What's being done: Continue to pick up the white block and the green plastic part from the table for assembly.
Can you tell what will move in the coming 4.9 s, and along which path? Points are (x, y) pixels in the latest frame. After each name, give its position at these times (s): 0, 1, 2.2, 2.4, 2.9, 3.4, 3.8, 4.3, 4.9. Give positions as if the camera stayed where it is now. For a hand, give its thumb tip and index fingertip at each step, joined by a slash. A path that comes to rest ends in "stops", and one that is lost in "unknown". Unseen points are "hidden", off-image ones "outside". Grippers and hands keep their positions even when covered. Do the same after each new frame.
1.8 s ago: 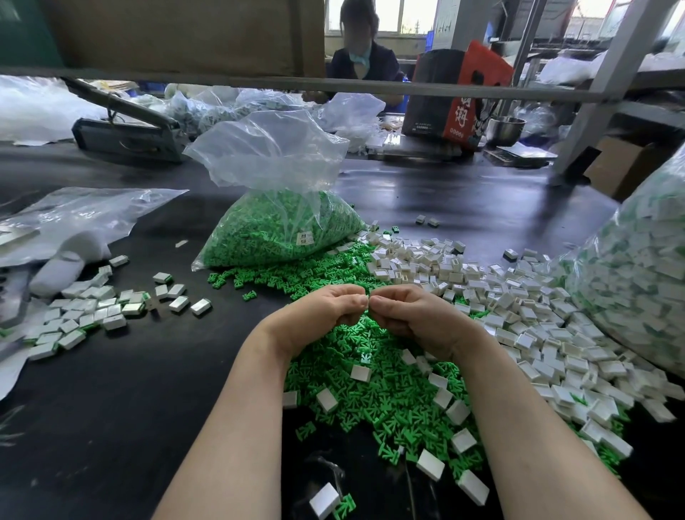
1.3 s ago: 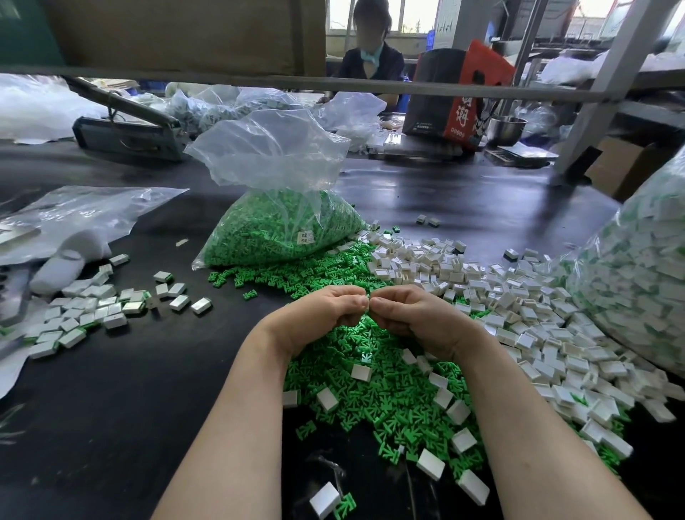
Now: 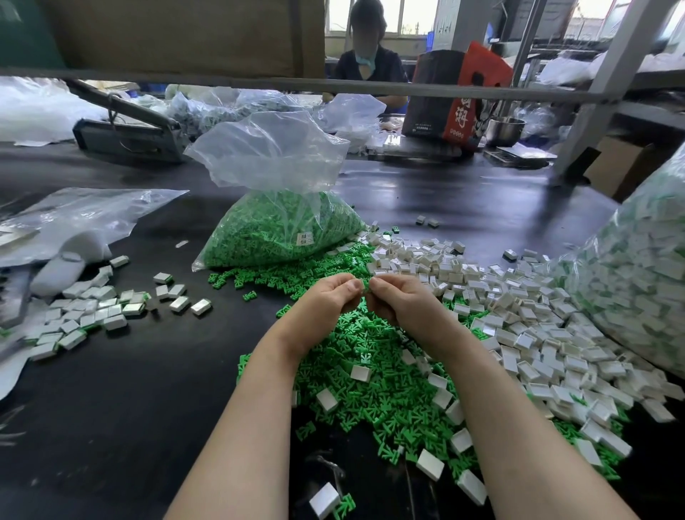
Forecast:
green plastic clip: hidden hidden hidden hidden (367, 293) (372, 281) (376, 282) stops
left hand: (360, 280)/(366, 297) (356, 285)/(355, 300) (363, 297)/(366, 307) (365, 297)/(371, 306) (364, 293)/(370, 307) (369, 286)/(371, 283) stops
right hand: (368, 280)/(370, 308) (362, 284)/(368, 312) (363, 297)/(371, 316) (362, 297)/(372, 317) (369, 289)/(375, 311) (375, 266)/(362, 307) (378, 270)/(355, 300) (375, 278)/(360, 303) (379, 273)/(362, 306)

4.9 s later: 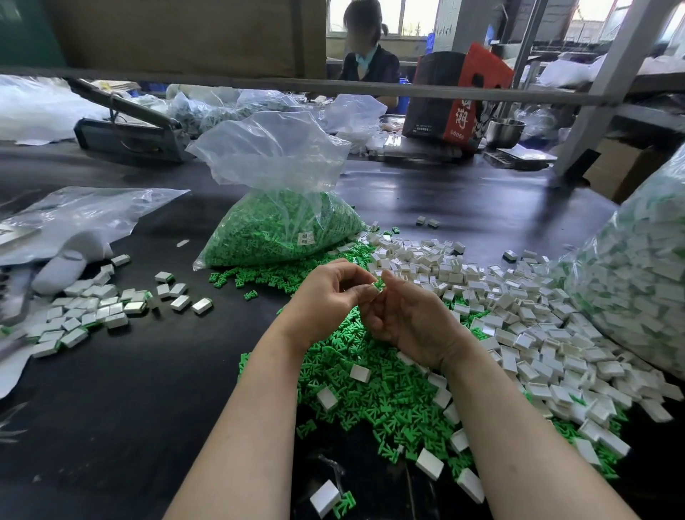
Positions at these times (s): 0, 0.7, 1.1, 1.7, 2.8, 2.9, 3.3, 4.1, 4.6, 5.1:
white plastic block: (360, 373) (360, 373) (360, 373) (360, 373) (360, 373) (360, 373) (350, 379) (354, 374) (352, 323) (349, 273)
left hand: (375, 288)/(375, 286) (375, 289)/(377, 285) (374, 289)/(377, 284) (372, 289)/(375, 283) (377, 300)/(374, 291) (381, 303)/(375, 290) (338, 262)/(343, 272) (342, 266)/(345, 278) (351, 287)/(354, 290) (345, 274)/(352, 260)
right hand: (380, 273)/(363, 306) (379, 273)/(363, 306) (379, 274)/(362, 304) (379, 278)/(359, 297) (376, 273)/(363, 300) (365, 290)/(360, 304) (348, 384)/(330, 384) (348, 388)/(339, 360) (357, 327)/(349, 319) (364, 333)/(359, 307)

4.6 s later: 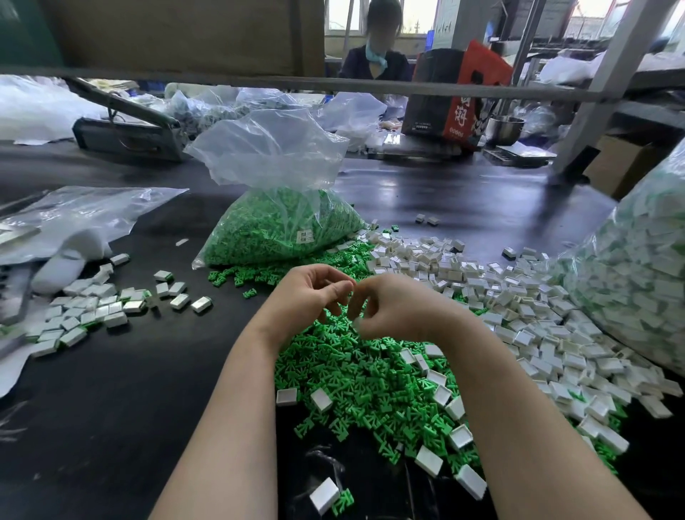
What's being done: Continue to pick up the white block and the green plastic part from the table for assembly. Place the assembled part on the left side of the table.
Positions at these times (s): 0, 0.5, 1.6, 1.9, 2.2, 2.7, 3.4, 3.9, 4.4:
white plastic block: (351, 322) (348, 270) (342, 249) (338, 248) (340, 248) (345, 242) (352, 258) (264, 274) (195, 286)
left hand: (350, 285)/(353, 288) (344, 272)/(351, 258) (345, 254)/(348, 235) (342, 252)/(337, 243) (340, 251)/(344, 236) (343, 247)/(354, 249) (352, 257)/(359, 259) (325, 270)/(320, 279) (264, 268)/(257, 269)
right hand: (356, 325)/(348, 317) (363, 330)/(358, 305) (373, 258)/(373, 246) (372, 253)/(373, 245) (370, 253)/(369, 243) (377, 247)/(365, 236) (365, 257)/(364, 255) (364, 271)/(362, 270) (388, 270)/(379, 268)

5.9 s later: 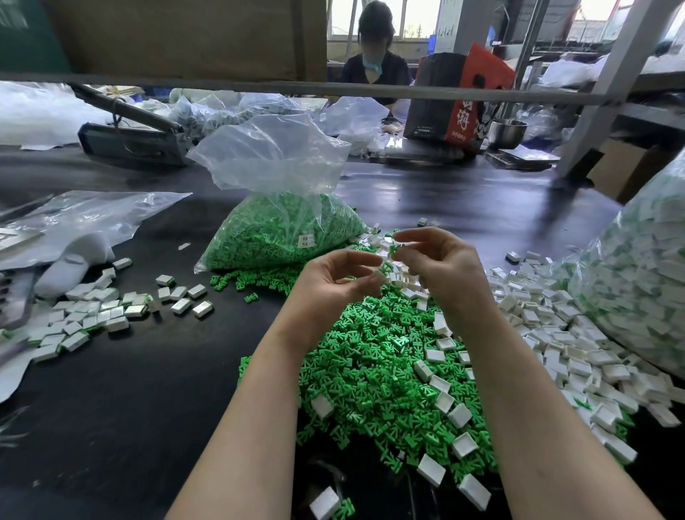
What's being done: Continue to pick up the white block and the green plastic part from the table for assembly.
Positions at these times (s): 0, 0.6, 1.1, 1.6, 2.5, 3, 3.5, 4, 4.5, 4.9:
white plastic block: (387, 264) (373, 263) (378, 267) (377, 271) (376, 267) (375, 269) hidden hidden hidden (379, 272)
green plastic clip: (380, 272) (366, 263) (375, 269) (376, 271) (378, 270) (375, 273) hidden hidden hidden hidden
left hand: (386, 281)/(382, 264) (371, 273)/(366, 264) (379, 274)/(376, 266) (377, 278)/(376, 269) (376, 277)/(381, 267) (371, 278)/(376, 265) (368, 274)/(379, 281) (364, 275)/(377, 280) (363, 276)/(378, 276) (372, 276)/(379, 276)
right hand: (396, 252)/(396, 240) (387, 247)/(380, 274) (374, 252)/(364, 273) (373, 258)/(359, 270) (375, 255)/(345, 274) (374, 258)/(357, 278) (364, 263)/(345, 283) (364, 265)/(344, 280) (363, 270)/(346, 284) (377, 254)/(353, 282)

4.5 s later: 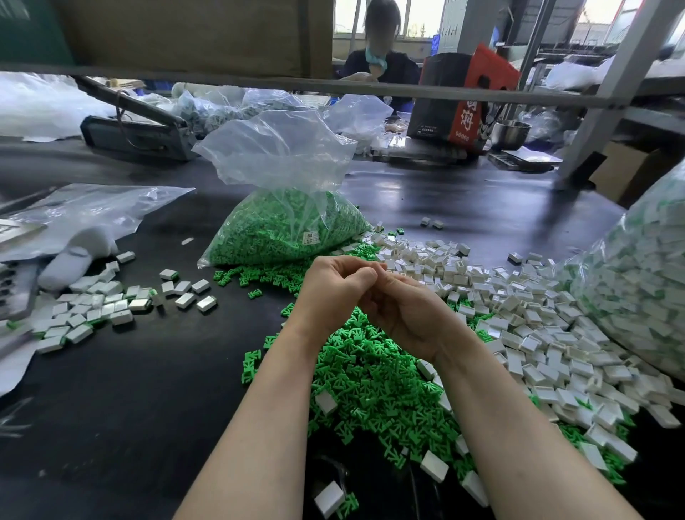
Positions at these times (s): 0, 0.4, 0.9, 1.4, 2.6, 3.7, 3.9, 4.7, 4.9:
white plastic block: hidden (385, 270) (384, 273) (384, 277) (370, 459) hidden hidden hidden hidden
white plastic block: hidden hidden hidden hidden hidden (394, 271) (385, 274) (377, 270) (389, 255)
left hand: (368, 274)/(384, 274) (377, 273)/(385, 274) (377, 276)/(389, 270) (374, 280)/(385, 274) (380, 372)/(382, 373) (378, 286)/(378, 278) (385, 275)/(384, 271) (364, 272)/(358, 263) (361, 270)/(355, 258)
right hand: (370, 267)/(352, 281) (383, 251)/(359, 279) (384, 257)/(365, 269) (384, 263)/(362, 270) (405, 265)/(398, 292) (389, 282)/(395, 268) (373, 282)/(373, 266) (378, 281)/(386, 278) (396, 252)/(396, 250)

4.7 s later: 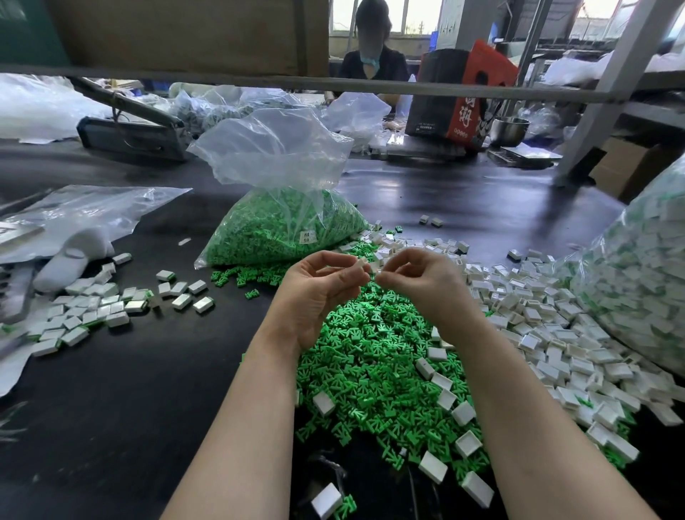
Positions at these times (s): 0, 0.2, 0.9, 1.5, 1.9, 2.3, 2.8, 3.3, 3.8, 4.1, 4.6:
white plastic block: (374, 269) (385, 254) (375, 262) (371, 259) (376, 254) (370, 271) (370, 273) (367, 280) stops
left hand: (361, 271)/(355, 262) (358, 270)/(352, 258) (356, 265)/(354, 249) (364, 267)/(360, 258) (363, 269)/(360, 258) (363, 277)/(361, 268) (362, 283)/(362, 274) (360, 285)/(365, 275) (363, 280)/(363, 273) (359, 277)/(361, 293) (362, 280)/(359, 298)
right hand: (375, 280)/(383, 277) (393, 250)/(393, 249) (382, 259)/(372, 245) (374, 259)/(371, 250) (369, 263)/(368, 251) (370, 273)/(371, 274) (370, 280)/(372, 279) (367, 285)/(368, 283) (369, 283)/(373, 300) (368, 278)/(373, 304) (368, 286)/(384, 303)

